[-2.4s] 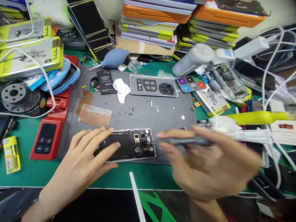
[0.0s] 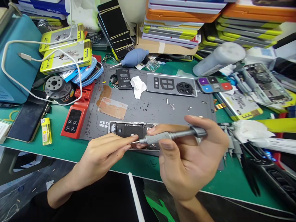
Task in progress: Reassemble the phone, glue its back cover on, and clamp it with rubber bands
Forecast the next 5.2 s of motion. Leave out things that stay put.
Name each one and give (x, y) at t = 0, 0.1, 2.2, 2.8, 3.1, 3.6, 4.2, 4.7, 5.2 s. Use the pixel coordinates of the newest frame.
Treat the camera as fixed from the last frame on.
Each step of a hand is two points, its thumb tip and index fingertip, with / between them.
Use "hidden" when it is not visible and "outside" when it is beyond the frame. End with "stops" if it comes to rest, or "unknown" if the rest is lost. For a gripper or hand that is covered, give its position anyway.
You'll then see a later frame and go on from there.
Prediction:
grey precision screwdriver: (170, 136) (172, 139) (190, 152) (206, 129) (216, 114) (197, 107) (177, 132) (181, 136) (189, 141)
left hand: (126, 148)/(140, 137) (126, 148)/(139, 138) (121, 146)/(130, 133) (122, 144)/(132, 130) (118, 142)/(127, 130) (118, 140)/(126, 131) (140, 150)/(153, 146) (139, 149)/(149, 143) (123, 140)/(136, 133)
right hand: (158, 139)/(188, 119) (157, 142)/(190, 120) (191, 158)/(209, 150) unknown

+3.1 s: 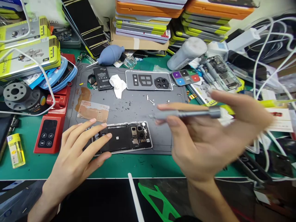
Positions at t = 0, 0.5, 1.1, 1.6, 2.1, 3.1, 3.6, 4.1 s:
grey precision screwdriver: (185, 114) (169, 109) (155, 135) (159, 139) (167, 141) (180, 145) (177, 138) (181, 112)
left hand: (103, 150)/(110, 137) (102, 149)/(107, 139) (123, 158)/(134, 152) (123, 156)/(131, 148) (108, 147)/(119, 139) (109, 147)/(119, 141) (107, 148)/(118, 144) (104, 148)/(115, 143)
right hand: (161, 121)/(188, 98) (160, 112)/(177, 83) (158, 135)/(165, 111) (157, 140)/(172, 117) unknown

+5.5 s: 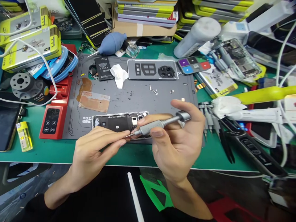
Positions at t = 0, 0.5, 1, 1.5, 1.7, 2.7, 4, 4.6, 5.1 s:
grey precision screwdriver: (160, 125) (157, 133) (155, 141) (146, 140) (144, 135) (143, 137) (157, 122) (144, 128) (142, 128)
left hand: (124, 144)/(130, 133) (107, 134)/(113, 125) (105, 133)/(112, 125) (104, 133)/(111, 125) (103, 133)/(111, 125) (100, 132)/(108, 125) (114, 140)/(113, 121) (109, 144)/(117, 137) (108, 146)/(119, 136)

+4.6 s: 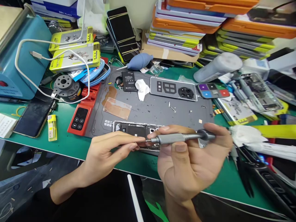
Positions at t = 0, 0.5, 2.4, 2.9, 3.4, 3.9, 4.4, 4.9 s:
grey precision screwdriver: (178, 138) (175, 137) hidden (209, 157) (220, 157) (179, 139) (174, 139) (169, 139)
left hand: (135, 147)/(145, 141) (135, 148)/(149, 141) (134, 137)/(139, 137) (132, 139)/(137, 141) (127, 141)/(144, 132) (130, 147)/(148, 139) (130, 148)/(144, 140) (134, 149)/(147, 139)

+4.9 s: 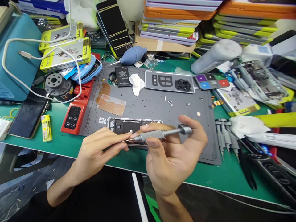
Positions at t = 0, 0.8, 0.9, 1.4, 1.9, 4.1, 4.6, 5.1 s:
grey precision screwdriver: (160, 134) (209, 118) (209, 119) (207, 110) (203, 110) (198, 111) (195, 110) (197, 111)
opened phone with exposed internals: (135, 130) (135, 129) (135, 130) (135, 131) (136, 130) (137, 129) (138, 129) (140, 128)
left hand: (127, 146)/(138, 135) (119, 136)/(129, 132) (119, 135)/(128, 131) (117, 134)/(128, 130) stops
right hand: (144, 138)/(180, 119) (178, 123)/(238, 110) (181, 123)/(235, 108) (180, 115)/(224, 94) (177, 117)/(222, 92) (190, 121)/(215, 94) (193, 116)/(212, 97) (198, 112)/(218, 96)

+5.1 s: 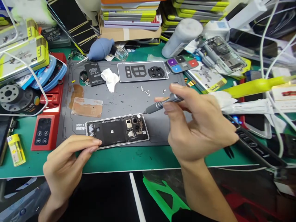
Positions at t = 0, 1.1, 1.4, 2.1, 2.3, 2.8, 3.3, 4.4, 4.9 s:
grey precision screwdriver: (162, 104) (122, 143) (125, 142) (128, 145) (128, 146) (119, 143) (169, 111) hidden hidden
opened phone with exposed internals: (117, 131) (109, 136) (109, 136) (109, 136) (109, 136) (109, 136) (112, 133) (114, 133) (116, 133)
left hand: (93, 147)/(96, 146) (94, 150)/(84, 148) (92, 150)/(84, 148) (95, 151)/(88, 148) (95, 151)/(88, 147) (95, 159)/(88, 139) (95, 148)/(101, 138) (96, 153)/(98, 141) (98, 153)/(99, 141)
right hand: (165, 103)/(172, 87) (115, 147)/(143, 115) (117, 147)/(145, 118) (120, 148)/(148, 124) (115, 150)/(148, 129) (115, 150)/(138, 122) (155, 122)/(196, 93) unknown

